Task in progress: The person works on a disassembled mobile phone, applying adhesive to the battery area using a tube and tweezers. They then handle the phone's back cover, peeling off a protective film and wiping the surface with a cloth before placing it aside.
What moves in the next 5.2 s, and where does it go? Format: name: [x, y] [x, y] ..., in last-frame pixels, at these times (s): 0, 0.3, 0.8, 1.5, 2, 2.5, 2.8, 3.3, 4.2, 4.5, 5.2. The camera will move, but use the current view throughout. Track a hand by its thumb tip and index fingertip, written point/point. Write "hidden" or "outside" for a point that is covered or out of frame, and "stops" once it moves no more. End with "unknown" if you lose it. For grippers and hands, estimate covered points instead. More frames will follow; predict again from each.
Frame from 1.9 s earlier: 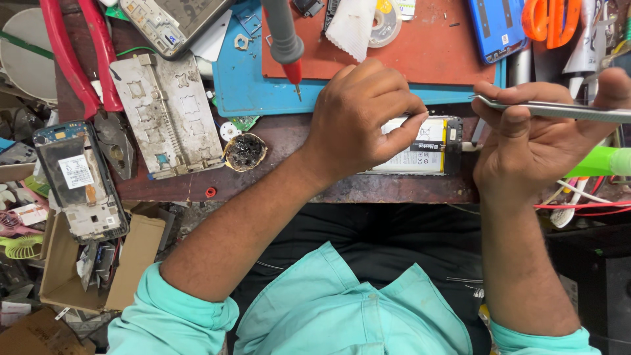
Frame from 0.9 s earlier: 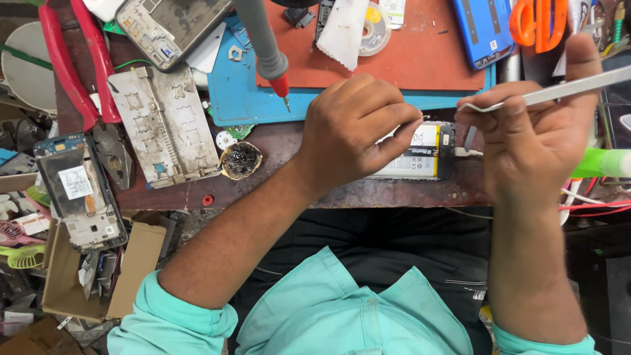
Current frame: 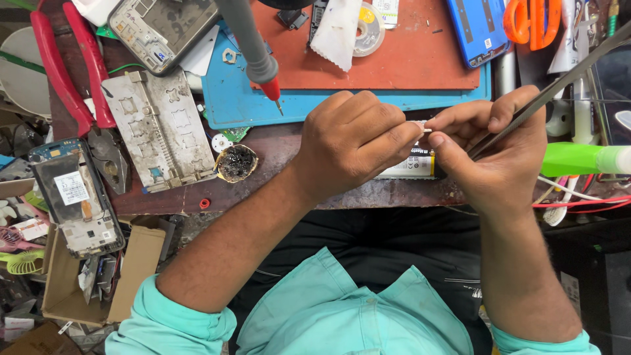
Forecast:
long metal tweezers: [552, 91] [550, 92] [551, 93] [552, 77] [549, 83] [626, 201] outside hidden hidden hidden hidden
tiny pale phone part: [426, 130] [427, 132] [429, 134] [429, 137] [431, 138] [468, 190] hidden hidden hidden hidden hidden
left hand: [418, 138]/[412, 130] [421, 139]/[412, 131] [418, 146]/[418, 133] [422, 143]/[413, 135] [421, 149]/[417, 137] [468, 190]/[461, 172] [526, 299]/[545, 297] outside outside outside outside
right hand: [436, 131]/[495, 120] [437, 132]/[495, 118] [440, 134]/[498, 120] [441, 136]/[494, 119] [443, 136]/[497, 117] [470, 177]/[552, 172] [528, 341]/outside outside [563, 354]/[540, 341] outside/[580, 342] outside/[556, 344]

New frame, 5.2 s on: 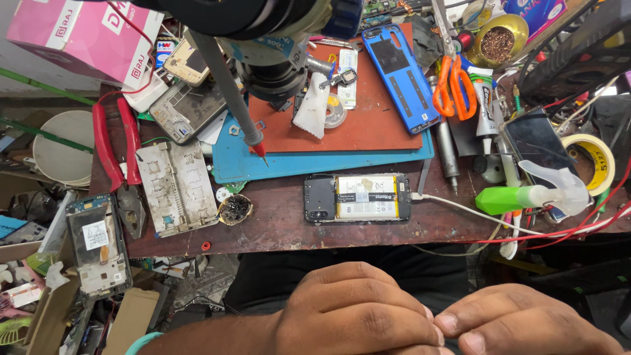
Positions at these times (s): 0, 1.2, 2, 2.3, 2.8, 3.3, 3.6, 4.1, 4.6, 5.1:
long metal tweezers: hidden hidden hidden hidden [545, 333] [538, 324] [532, 323] [530, 328] [525, 331] [531, 336]
tiny pale phone part: hidden hidden hidden hidden hidden [462, 338] [460, 335] [452, 333] [443, 331] [445, 331]
left hand: [432, 351]/[431, 345] [426, 341]/[429, 335] [428, 334]/[440, 327] [426, 340]/[437, 333] [424, 328]/[437, 317] [424, 317]/[448, 314] [421, 310]/[451, 313] [422, 321]/[442, 312] [439, 333]/[428, 316] [438, 331]/[425, 314]
right hand: outside/[481, 336] [478, 354]/[472, 341] [478, 349]/[475, 339] [478, 350]/[480, 342] [472, 347]/[481, 340] [483, 345]/[511, 335] [464, 336]/[478, 328] [466, 348]/[488, 338] [542, 306]/[467, 330] [502, 343]/[498, 313]

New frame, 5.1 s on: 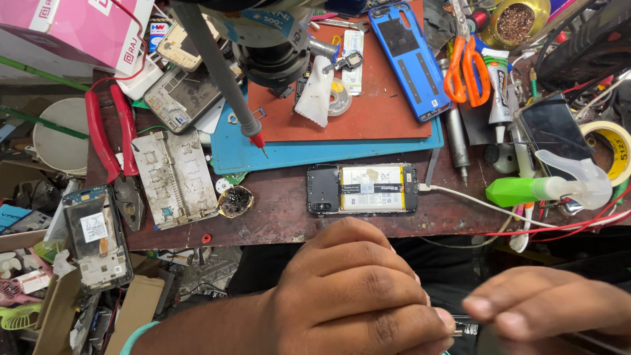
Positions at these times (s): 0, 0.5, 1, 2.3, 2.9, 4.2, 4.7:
long metal tweezers: [551, 341] [560, 348] [560, 332] [538, 316] [547, 330] [542, 323] [548, 331]
tiny pale phone part: [457, 335] [459, 335] [464, 324] [453, 323] hidden hidden hidden
left hand: [452, 337]/[439, 320] [458, 341]/[450, 321] [456, 329]/[440, 311] [454, 325]/[442, 312] [444, 338]/[449, 321] [449, 330]/[444, 316] [427, 339]/[441, 325]
right hand: [517, 345]/[513, 314] [533, 354]/[496, 340] [488, 335]/[502, 316] [477, 344]/[554, 312] [484, 347]/[479, 328] [528, 310]/[503, 316] [565, 320]/[512, 331]

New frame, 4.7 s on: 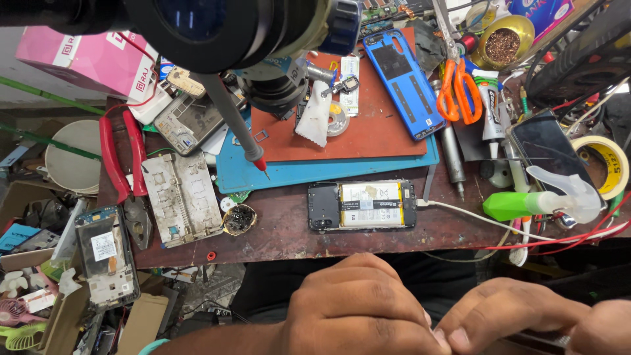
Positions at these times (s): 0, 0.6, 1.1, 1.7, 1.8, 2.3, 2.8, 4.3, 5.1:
long metal tweezers: [542, 347] [567, 323] [587, 305] [614, 259] [580, 229] [383, 117] [371, 120] stops
left hand: [421, 354]/[434, 341] outside/[421, 350] [373, 148]/[364, 153] [346, 155]/[342, 157] [345, 156]/[341, 160] [341, 191]/[341, 185] [317, 207]/[333, 203] [444, 302]/[423, 289] [385, 215]/[384, 172]
right hand: [560, 336]/[509, 348] [582, 340]/outside [543, 289]/[587, 280] [560, 251]/[608, 242] [547, 223]/[568, 205] [390, 140]/[397, 121] [417, 176]/[420, 163] [340, 284]/[353, 231] [368, 192]/[408, 162]

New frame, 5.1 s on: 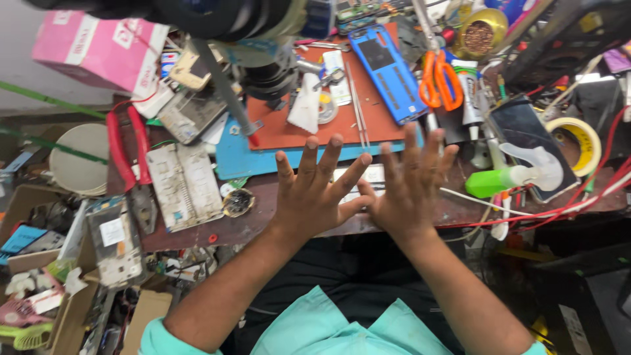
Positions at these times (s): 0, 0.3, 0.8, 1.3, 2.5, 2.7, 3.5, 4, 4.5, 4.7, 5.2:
left hand: [371, 195]/[367, 152] [373, 201]/[371, 157] [376, 193]/[374, 150] [262, 111]/[222, 89] [393, 82]/[304, 43] [351, 115]/[311, 57] [367, 150]/[370, 126] [386, 149]/[380, 123] [369, 149]/[370, 143] [366, 156]/[368, 151] [336, 116]/[305, 85]
right hand: [355, 174]/[388, 141] [356, 187]/[380, 150] [358, 177]/[382, 139] [354, 174]/[378, 133] [364, 167]/[389, 129] [368, 167]/[393, 129] [367, 153]/[388, 131] [367, 165]/[389, 143] [372, 179]/[383, 165] [370, 189]/[381, 168] [365, 190]/[376, 168]

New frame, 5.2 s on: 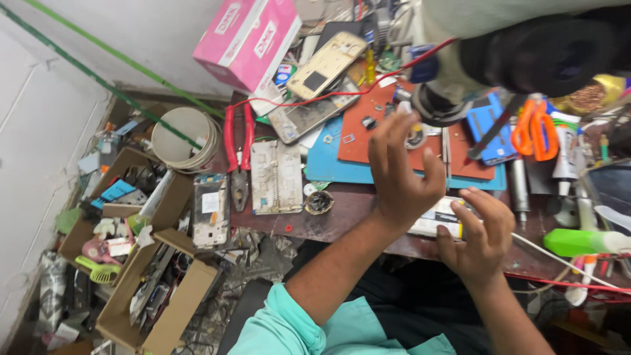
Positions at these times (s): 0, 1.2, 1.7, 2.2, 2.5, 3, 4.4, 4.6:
left hand: [430, 147]/[410, 116] [395, 113]/[360, 90] [434, 189]/[432, 179] [425, 178]/[423, 173] [428, 174]/[429, 174] [432, 174]/[426, 177] [451, 178]/[444, 171] [453, 177]/[445, 169]
right hand: [437, 221]/[455, 203] [431, 222]/[451, 199] [431, 221]/[452, 197] [444, 213]/[469, 189] [453, 203]/[491, 178] [454, 198]/[491, 172] [463, 205]/[498, 184] [462, 202]/[497, 183]

